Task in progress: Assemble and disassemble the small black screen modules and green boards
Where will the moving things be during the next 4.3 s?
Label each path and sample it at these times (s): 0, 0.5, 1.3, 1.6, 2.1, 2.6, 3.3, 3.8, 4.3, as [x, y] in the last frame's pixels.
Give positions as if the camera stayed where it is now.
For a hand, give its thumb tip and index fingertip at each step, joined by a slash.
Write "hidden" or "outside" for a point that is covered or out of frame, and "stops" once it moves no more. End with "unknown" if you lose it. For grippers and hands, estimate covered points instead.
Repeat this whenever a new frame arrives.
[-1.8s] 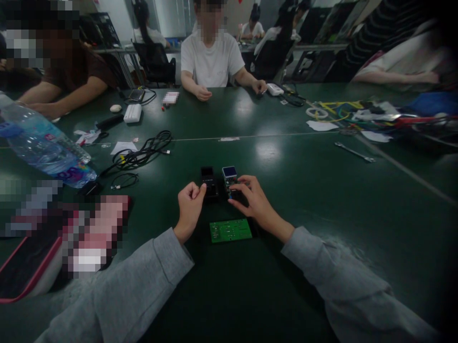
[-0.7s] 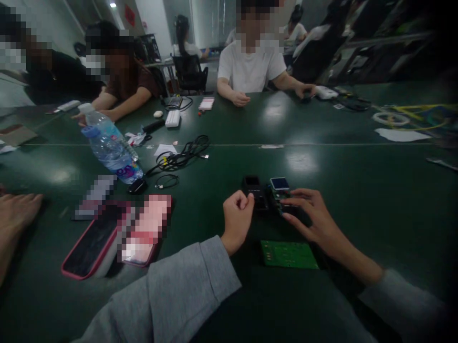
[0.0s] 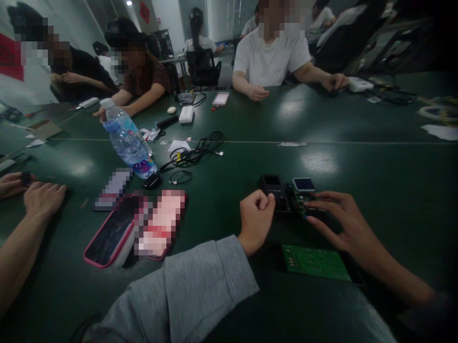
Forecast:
green circuit board module with small screen: [304, 197] [308, 196] [314, 199] [308, 195] [307, 195] [308, 196] [323, 200] outside hidden
black module casing with screen window: [274, 193] [277, 193] [278, 195] [277, 193] [276, 193] [277, 193] [279, 195] [278, 196] [289, 202]
left hand: [274, 195]/[261, 211] [271, 193]/[258, 208] [272, 193]/[258, 208] [273, 193]/[260, 208] [273, 194]/[261, 209] [274, 194]/[260, 209] [272, 197]/[259, 210] [273, 198]/[258, 210] [292, 220]/[283, 224]
right hand: [311, 220]/[308, 206] [310, 218]/[308, 206] [310, 218]/[308, 206] [312, 218]/[307, 205] [312, 219]/[308, 205] [311, 219]/[308, 206] [316, 212]/[322, 196] outside unknown

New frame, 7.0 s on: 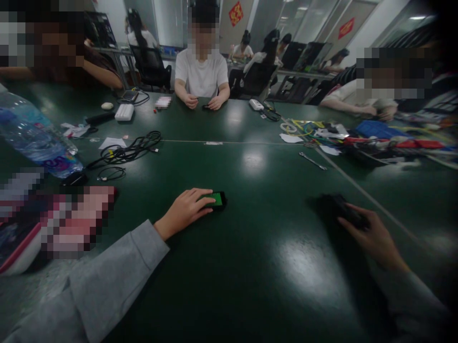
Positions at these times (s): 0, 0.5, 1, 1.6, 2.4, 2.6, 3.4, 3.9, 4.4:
black module casing with screen window: [345, 212] [205, 192] [209, 191] [210, 192] [209, 193] [207, 194] [204, 193] stops
green circuit board module with small screen: [214, 199] [204, 177] stops
black module casing with screen window: [223, 199] [217, 175] [217, 175] [218, 178] stops
left hand: [210, 210]/[214, 200] [194, 171]/[201, 168] [202, 181]/[202, 173] [203, 182]/[203, 174] [178, 166]/[184, 161] [178, 168]/[186, 162] [190, 173]/[188, 162] [206, 198]/[189, 162] [201, 196]/[193, 163]
right hand: [329, 215]/[334, 201] [215, 202]/[207, 188] [212, 200]/[219, 172] [212, 202]/[218, 175] [213, 201]/[220, 169] [212, 202]/[219, 169] [206, 202]/[213, 169] [209, 203]/[216, 169] [220, 183]/[215, 174]

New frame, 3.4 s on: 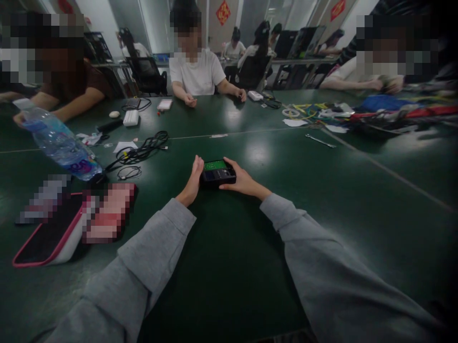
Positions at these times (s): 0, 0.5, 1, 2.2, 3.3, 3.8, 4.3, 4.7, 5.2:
green circuit board module with small screen: [217, 175] [219, 174] [216, 175] [209, 171] [211, 198] [226, 216] stops
black module casing with screen window: [218, 177] [220, 174] [218, 175] [209, 171] [212, 200] [228, 218] stops
green circuit board module with small screen: [215, 166] [215, 166] [215, 166] [219, 162] [223, 161] [222, 162] [218, 171] stops
black module casing with screen window: [228, 165] [228, 161] [229, 162] [229, 164] [223, 162] stops
left hand: [203, 161]/[198, 153] [220, 182]/[199, 152] [216, 181]/[203, 153] [198, 163]/[193, 156] [208, 166]/[208, 168] [221, 183]/[223, 180] [208, 169]/[204, 161] stops
right hand: [220, 188]/[223, 157] [224, 188]/[225, 156] [232, 168]/[226, 160] [226, 177]/[225, 163] [230, 173]/[228, 162] [228, 174]/[230, 158] [229, 179]/[222, 165] [226, 176]/[223, 164] [233, 174]/[226, 160]

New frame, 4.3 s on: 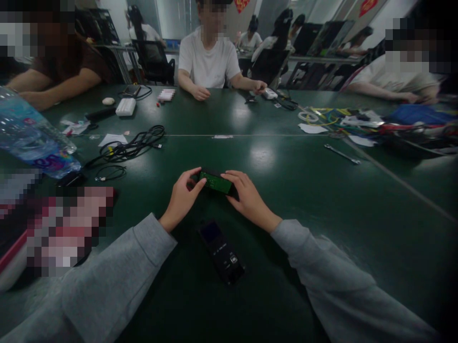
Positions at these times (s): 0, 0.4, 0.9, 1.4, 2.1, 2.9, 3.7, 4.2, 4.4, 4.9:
green circuit board module with small screen: [215, 183] [214, 183] [214, 179] [213, 175] [229, 167] [229, 174] [227, 171] [223, 175] [220, 177] [215, 177]
black module casing with screen window: [218, 176] [216, 176] [220, 178] [217, 180] [230, 173] [264, 165] [254, 170] [254, 170] [254, 170] [248, 170]
left hand: [204, 180]/[200, 168] [205, 181]/[202, 169] [204, 182]/[199, 167] [203, 183]/[203, 170] [202, 182]/[202, 169] [197, 180]/[201, 172] [201, 182]/[205, 176] [203, 183]/[207, 178] [208, 185]/[210, 178] [215, 195]/[216, 181]
right hand: [228, 193]/[221, 176] [225, 191]/[223, 175] [233, 188]/[227, 171] [221, 198]/[219, 180] [232, 185]/[233, 169] [258, 173]/[266, 157] [232, 185]/[233, 176] [225, 191]/[227, 181] [222, 196]/[220, 182] [245, 178]/[250, 161]

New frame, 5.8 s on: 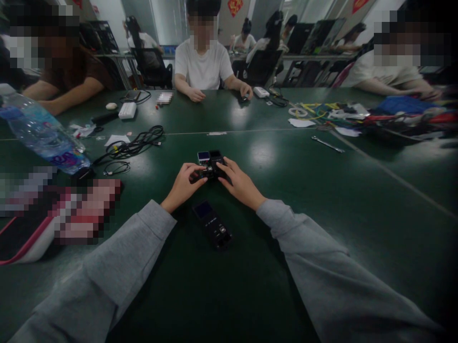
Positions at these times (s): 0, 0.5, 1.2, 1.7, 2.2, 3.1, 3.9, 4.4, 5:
green circuit board module with small screen: [211, 224] [211, 224] [211, 224] [229, 206] [236, 159] stops
black module casing with screen window: [213, 226] [213, 226] [213, 226] [231, 213] [236, 162] [250, 156] [252, 162] stops
right hand: [221, 179]/[216, 164] [221, 178]/[216, 164] [217, 213]/[208, 195] [234, 231]/[223, 206] [234, 171]/[233, 154] [248, 164]/[251, 148] [227, 176]/[222, 166] [221, 182]/[214, 169] [222, 182]/[214, 170]

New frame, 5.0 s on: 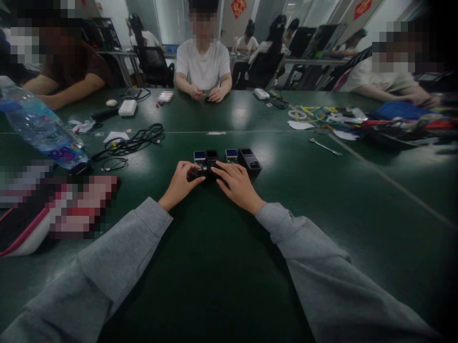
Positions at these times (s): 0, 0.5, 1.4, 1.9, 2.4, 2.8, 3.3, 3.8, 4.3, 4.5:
right hand: [219, 180]/[211, 169] [221, 179]/[213, 169] [219, 182]/[212, 169] [219, 182]/[213, 169] [218, 185]/[210, 169] [218, 185]/[210, 170] [218, 185]/[210, 169] [226, 176]/[224, 162] [227, 178]/[222, 167] [225, 179]/[220, 167]

